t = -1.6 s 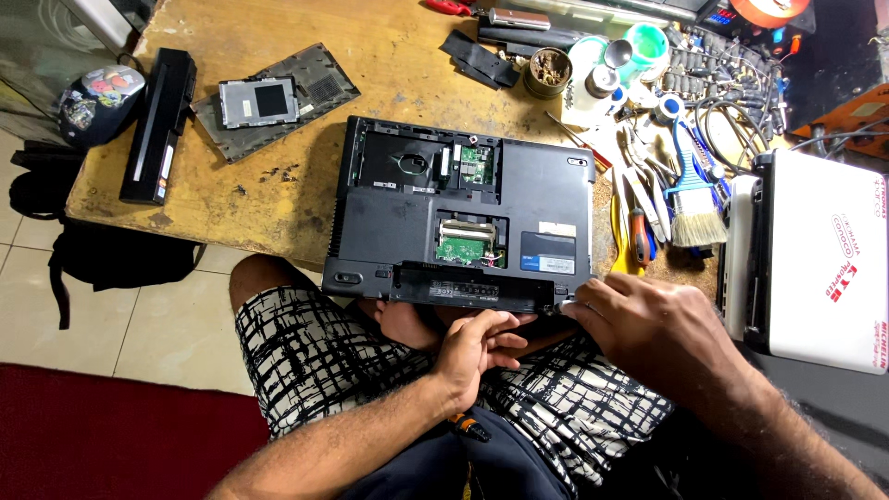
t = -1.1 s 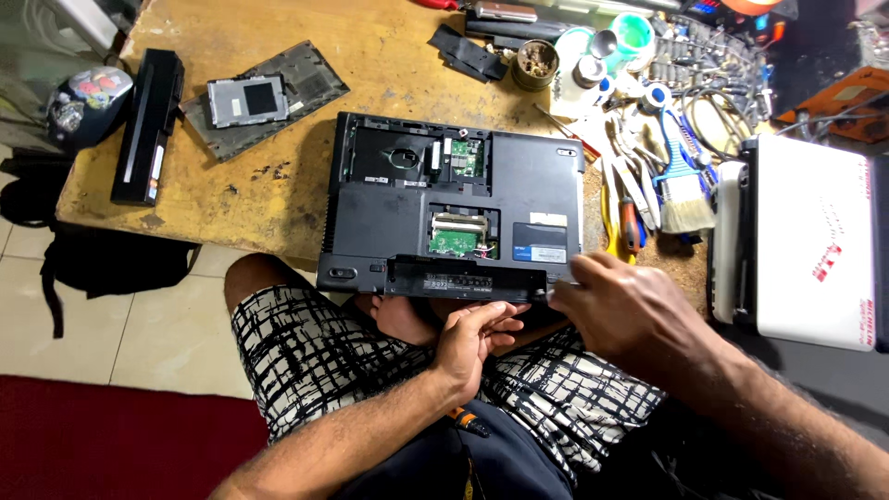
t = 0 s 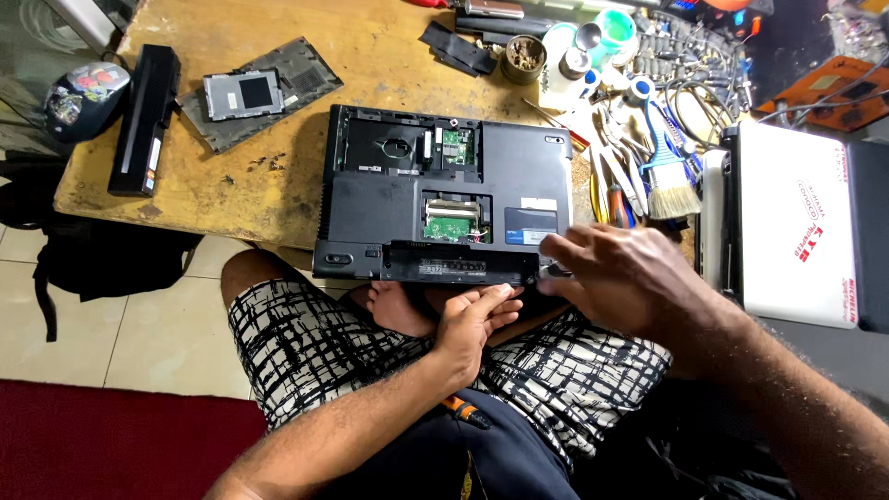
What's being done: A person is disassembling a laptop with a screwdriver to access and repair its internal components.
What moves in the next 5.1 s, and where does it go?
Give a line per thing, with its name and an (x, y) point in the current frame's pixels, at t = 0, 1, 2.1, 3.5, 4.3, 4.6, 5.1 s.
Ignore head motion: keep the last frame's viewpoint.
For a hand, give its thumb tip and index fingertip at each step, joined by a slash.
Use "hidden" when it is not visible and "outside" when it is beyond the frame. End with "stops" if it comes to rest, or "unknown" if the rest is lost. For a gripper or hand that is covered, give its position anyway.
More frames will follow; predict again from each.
black and silver precision screwdriver: (550, 272) (559, 269) (550, 268) (323, 249) hidden hidden hidden
left hand: (509, 287)/(513, 291) (516, 296)/(522, 293) (224, 184)/(217, 182) (313, 275)/(310, 240) (314, 274)/(312, 244) (333, 261)/(348, 242) (308, 276)/(307, 214)
right hand: (552, 286)/(549, 259) (573, 270)/(555, 269) (561, 269)/(569, 263) (340, 246)/(344, 250) (315, 253)/(336, 244) (321, 240)/(342, 242) (316, 235)/(300, 239)

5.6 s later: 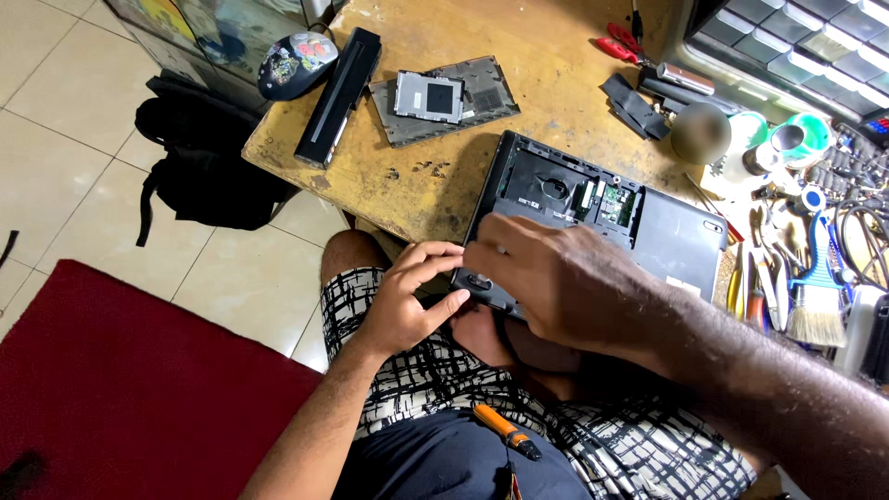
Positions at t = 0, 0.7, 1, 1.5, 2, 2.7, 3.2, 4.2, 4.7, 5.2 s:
right hand: (520, 270)/(472, 263) (513, 277)/(478, 268) (492, 296)/(497, 265) (490, 280)/(505, 264) (517, 273)/(495, 268) (521, 266)/(502, 270) (520, 268)/(501, 269) (515, 284)/(516, 272) (487, 288)/(514, 268) (531, 289)/(502, 273)

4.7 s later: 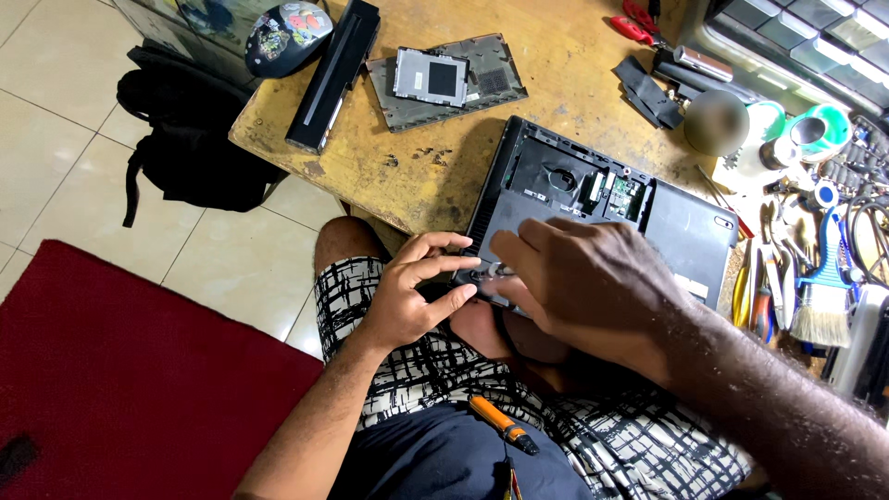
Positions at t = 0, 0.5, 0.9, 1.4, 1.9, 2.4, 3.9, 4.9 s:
black and silver precision screwdriver: (497, 269) (499, 266) (501, 265) (515, 264) (518, 264) (533, 291) (564, 308) (591, 319)
left hand: (472, 288)/(478, 263) (474, 288)/(479, 262) (474, 288)/(480, 263) (462, 273)/(472, 258) (466, 266)/(472, 255) (485, 266)/(479, 265) (449, 184)/(453, 180) (572, 304)/(568, 296)
right hand: (491, 288)/(520, 267) (537, 291)/(507, 273) (537, 269)/(510, 267) (538, 270)/(522, 253) (541, 268)/(529, 251) (538, 308)/(539, 280) (570, 343)/(564, 319) (600, 349)/(601, 320)

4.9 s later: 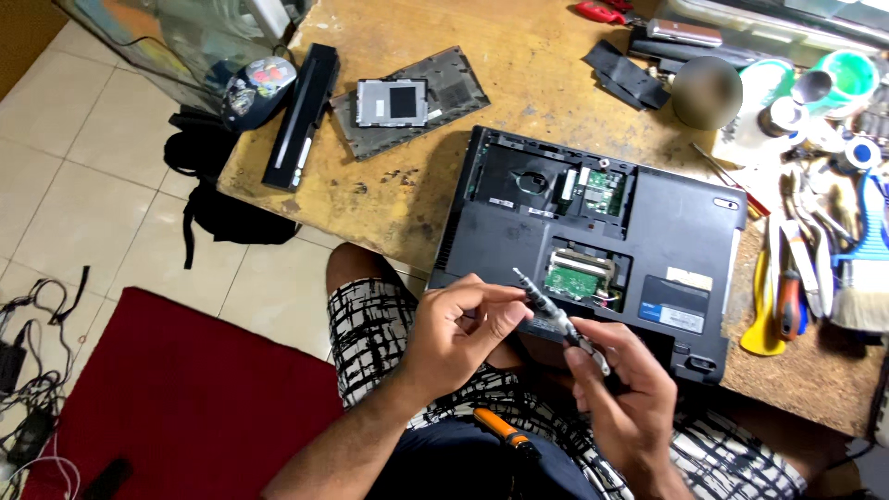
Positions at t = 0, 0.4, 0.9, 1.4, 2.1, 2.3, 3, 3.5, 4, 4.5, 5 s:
black and silver precision screwdriver: (561, 324) (580, 335) (627, 354) (806, 375) (760, 371) (771, 370) (757, 369) (756, 365) (755, 363) (758, 368) (762, 375)
left hand: (522, 312)/(527, 303) (555, 309)/(555, 319) (597, 316)/(593, 323) (674, 353)/(731, 329) (672, 358)/(750, 334) (673, 355)/(751, 336) (676, 349)/(747, 329) (677, 348)/(741, 330) (679, 348)/(741, 332) stops
right hand: (572, 354)/(572, 323) (588, 366)/(591, 337) (632, 375)/(633, 348) (796, 407)/(828, 382) (802, 399)/(772, 368) (782, 389)/(792, 368) (809, 399)/(759, 378) (817, 401)/(749, 366) (808, 389)/(751, 361) (753, 411)/(774, 359) (759, 398)/(781, 381)

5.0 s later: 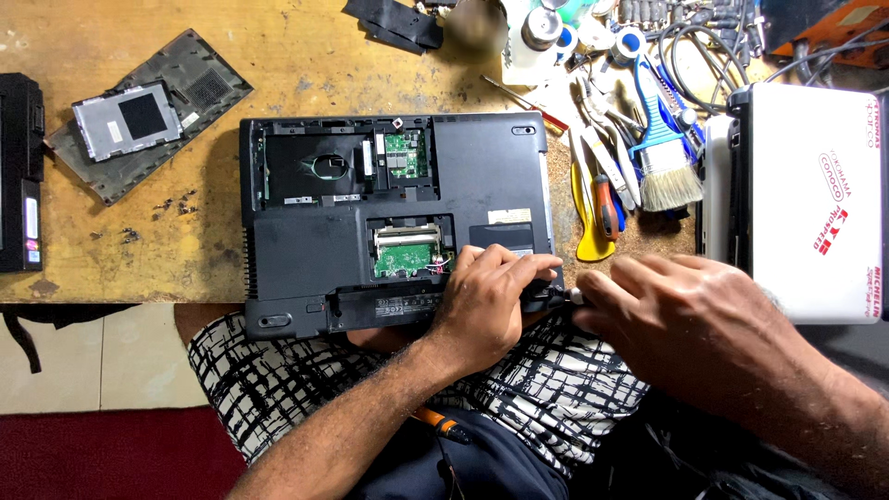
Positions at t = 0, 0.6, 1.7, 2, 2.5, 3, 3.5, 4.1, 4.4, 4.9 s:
black and silver precision screwdriver: (576, 296) (575, 291) (589, 290) (596, 278) (599, 294) (598, 294) (530, 310) (483, 311) (480, 314) (458, 314)
left hand: (517, 293)/(559, 263) (517, 290)/(560, 262) (545, 304)/(559, 273) (554, 300)/(560, 272) (540, 290)/(557, 278) (554, 296)/(555, 261) (503, 284)/(497, 276) (430, 291)/(445, 290) (433, 293)/(440, 278) (404, 298)/(409, 274)
right hand: (578, 319)/(591, 296) (645, 310)/(571, 288) (616, 309)/(615, 299) (604, 313)/(619, 288) (614, 310)/(603, 296) (618, 312)/(602, 298) (551, 345)/(542, 322) (496, 341)/(487, 324) (491, 346)/(483, 323) (472, 343)/(463, 322)

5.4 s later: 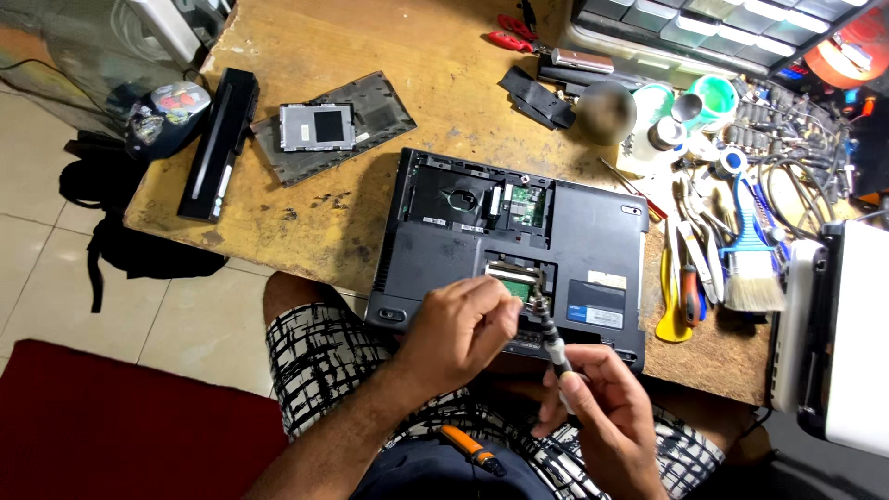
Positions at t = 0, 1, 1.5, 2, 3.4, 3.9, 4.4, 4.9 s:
black and silver precision screwdriver: (556, 350) (601, 347) (543, 359) (682, 323) (659, 300) (679, 306) (674, 266) (672, 242)
left hand: (511, 308)/(502, 324) (263, 233)/(272, 213) (534, 333)/(531, 334) (427, 212)/(378, 193) (558, 329)/(555, 292) (547, 323)/(553, 293) (509, 270)/(509, 240) (486, 288)/(482, 228)
right hand: (566, 379)/(553, 358) (607, 376)/(602, 341) (554, 385)/(544, 356) (650, 323)/(655, 312) (632, 306)/(644, 282) (647, 304)/(651, 285) (633, 285)/(643, 270) (639, 274)/(653, 255)

